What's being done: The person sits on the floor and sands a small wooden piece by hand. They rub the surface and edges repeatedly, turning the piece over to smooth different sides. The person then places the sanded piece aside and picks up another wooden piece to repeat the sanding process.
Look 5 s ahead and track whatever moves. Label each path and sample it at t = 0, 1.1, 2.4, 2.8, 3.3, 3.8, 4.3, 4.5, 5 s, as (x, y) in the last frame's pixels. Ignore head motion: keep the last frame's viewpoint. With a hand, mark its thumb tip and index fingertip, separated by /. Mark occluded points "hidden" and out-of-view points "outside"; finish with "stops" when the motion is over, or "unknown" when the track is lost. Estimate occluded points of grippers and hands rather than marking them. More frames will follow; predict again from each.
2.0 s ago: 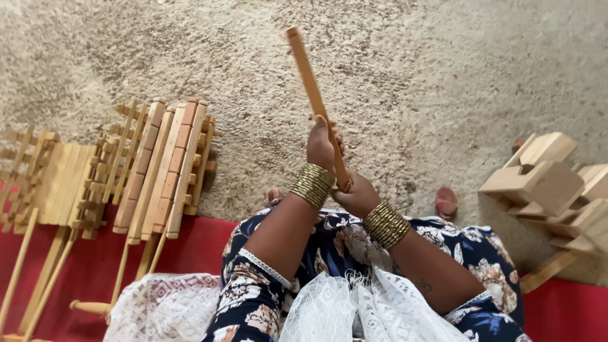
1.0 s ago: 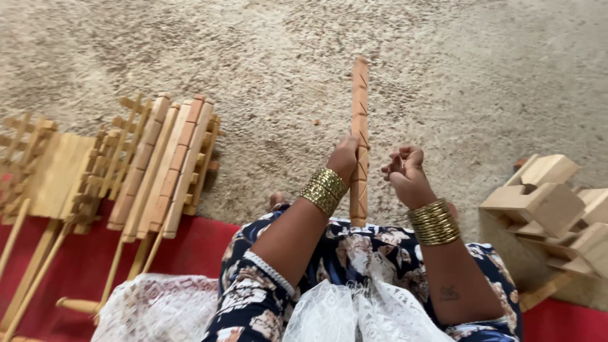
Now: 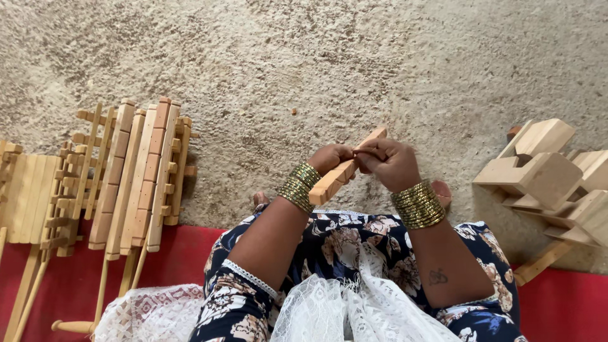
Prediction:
reddish-brown wooden stick with zigzag grooves: (350, 166) (333, 129) (330, 147) (330, 153) (341, 165) (338, 153) (346, 158) (336, 146) (361, 154)
small dark red piece of sandpaper: (360, 152) (366, 131) hidden hidden hidden hidden hidden hidden hidden
left hand: (349, 153)/(359, 161) (295, 116)/(313, 114) (304, 144)/(305, 139) (288, 149)/(290, 145) (305, 156)/(313, 158) (295, 136)/(306, 145) (312, 150)/(323, 157) (281, 112)/(295, 122) (311, 137)/(318, 140)
right hand: (362, 155)/(361, 148) (367, 127)/(367, 125) (356, 138)/(353, 119) (364, 137)/(360, 141) (344, 163)/(328, 161) (340, 138)/(327, 151) (372, 131)/(363, 142) (390, 133)/(378, 142) (324, 142)/(316, 157)

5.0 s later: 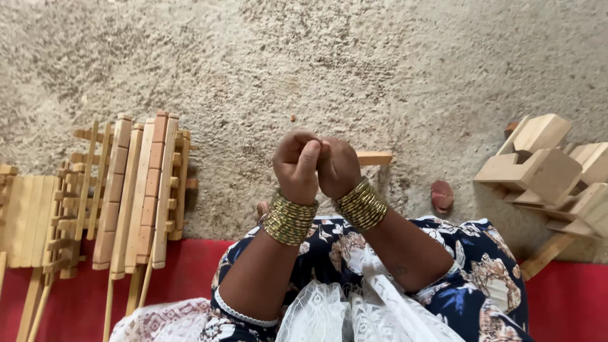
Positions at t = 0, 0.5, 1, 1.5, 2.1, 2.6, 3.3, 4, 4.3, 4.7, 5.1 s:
reddish-brown wooden stick with zigzag grooves: (359, 158) (349, 161) (363, 161) (341, 155) (338, 165) (342, 155) (321, 147) (312, 113) (361, 135) (393, 198) (435, 237)
left hand: (309, 143)/(317, 146) (324, 141)/(332, 154) (325, 136)/(327, 127) (299, 129)/(305, 132) (301, 143)/(309, 150) (276, 128)/(295, 137) (225, 126)/(260, 124) (303, 113)/(327, 114) (355, 134)/(371, 144) (386, 189)/(395, 198) (405, 265)/(407, 293)
right hand: (322, 147)/(314, 162) (378, 136)/(370, 150) (325, 159)/(320, 167) (384, 138)/(372, 148) (343, 151)/(337, 163) (350, 139)/(346, 153) (378, 140)/(376, 159) (395, 141)/(376, 149) (355, 137)/(362, 118) (398, 122)/(412, 102) (529, 139)/(509, 135)

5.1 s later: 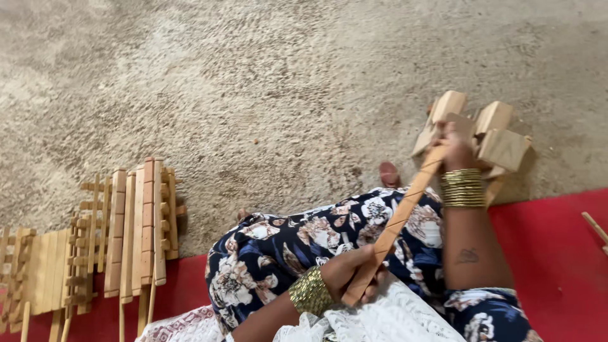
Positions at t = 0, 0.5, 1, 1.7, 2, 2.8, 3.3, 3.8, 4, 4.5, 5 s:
reddish-brown wooden stick with zigzag grooves: (399, 219) (509, 190) (523, 193) (510, 174) (484, 181) hidden hidden hidden hidden hidden (493, 193)
pale wooden stick with straight grooves: (159, 222) (159, 222) (159, 222) (159, 222) (159, 222) (159, 222) (159, 222) (154, 215) (156, 224) (112, 215) (356, 129)
small dark red piece of sandpaper: hidden hidden hidden hidden hidden hidden (193, 269) (196, 265) (194, 253) (211, 226) hidden
left hand: (373, 245)/(383, 272) (436, 254)/(440, 234) (469, 248)/(459, 230) (475, 215)/(452, 216) (494, 221)/(500, 212) (196, 262)/(196, 253) (199, 271)/(191, 268) (192, 257)/(178, 257) (181, 267)/(189, 265) (209, 273)/(208, 251) (371, 184)/(363, 166)
right hand: (452, 121)/(437, 122) (493, 175)/(481, 173) (472, 215)/(494, 209) (468, 194)/(479, 194) (479, 196)/(496, 194) (250, 218)/(244, 186) (217, 267)/(204, 257) (196, 277)/(193, 267) (196, 256)/(192, 256) (215, 227)/(202, 219) (375, 148)/(365, 139)

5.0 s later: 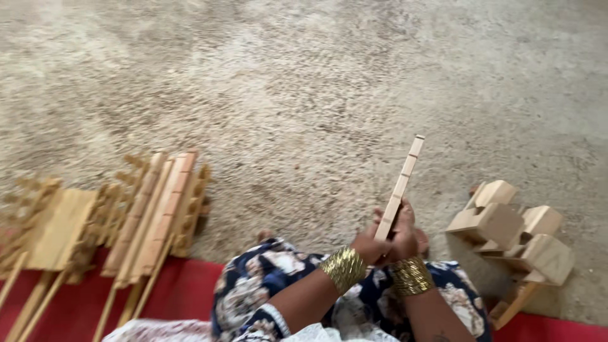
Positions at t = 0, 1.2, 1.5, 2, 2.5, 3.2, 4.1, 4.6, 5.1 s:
pale wooden stick with straight grooves: (400, 188) (371, 187) (380, 194) (375, 186) (410, 232) (373, 187) (384, 213) (343, 204) (336, 194)
left hand: (393, 243)/(388, 222) (354, 255)/(352, 236) (365, 267)/(359, 243) (359, 256)/(355, 239) (373, 299)/(383, 281) (367, 254)/(360, 247) (368, 265)/(363, 223) (325, 205)/(338, 206) (307, 184)/(317, 191)
right hand: (407, 210)/(398, 197) (356, 204)/(358, 196) (370, 196)/(370, 191) (358, 201)/(364, 195) (430, 183)/(422, 186) (353, 204)/(360, 200) (394, 187)/(385, 189) (360, 204)/(355, 198) (357, 199)/(352, 193)

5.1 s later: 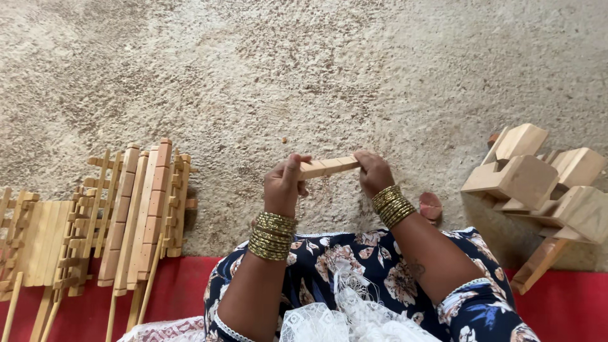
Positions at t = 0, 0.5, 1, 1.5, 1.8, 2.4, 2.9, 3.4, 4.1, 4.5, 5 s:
small dark red piece of sandpaper: (359, 157) (360, 160) (349, 159) (349, 159) (374, 157) (368, 158) (372, 157) (365, 153) (362, 157) (354, 163) (350, 163)
left hand: (297, 157)/(312, 161) (296, 160)/(309, 164) (278, 155)/(295, 160) (282, 156)/(298, 162) (287, 156)/(298, 159) (291, 158)/(304, 161) (299, 159)/(310, 161) (306, 161)/(316, 164) (305, 162)/(315, 166) (303, 160)/(314, 165) (298, 160)/(311, 163)
right hand: (360, 160)/(354, 155) (362, 164)/(357, 158) (354, 163)/(347, 158) (356, 162)/(348, 159) (382, 161)/(375, 153) (366, 156)/(366, 152) (366, 153)/(370, 155) (362, 154)/(361, 155) (359, 157)/(357, 159) (353, 165)/(352, 167) (344, 186)/(343, 187)

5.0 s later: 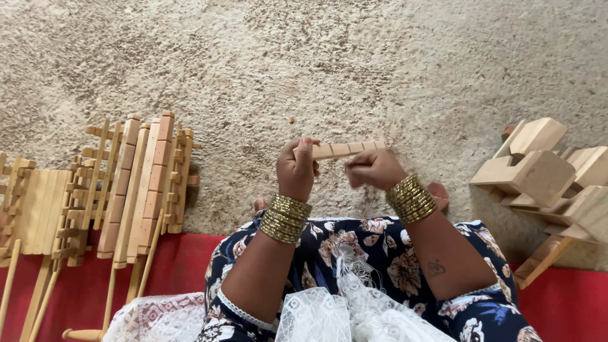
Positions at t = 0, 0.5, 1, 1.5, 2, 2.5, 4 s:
small dark red piece of sandpaper: (359, 148) (355, 148) (344, 152) (335, 150) (327, 149) (319, 148) hidden
left hand: (306, 141)/(319, 145) (327, 152)/(336, 155) (301, 142)/(318, 144) (303, 141)/(309, 131) (282, 138)/(298, 136) (299, 141)/(310, 146) (277, 135)/(285, 135)
right hand: (350, 171)/(348, 172) (356, 150)/(354, 151) (350, 150)/(346, 152) (351, 153)/(344, 132) (374, 156)/(365, 153) (334, 163)/(323, 141) (367, 148)/(363, 132)

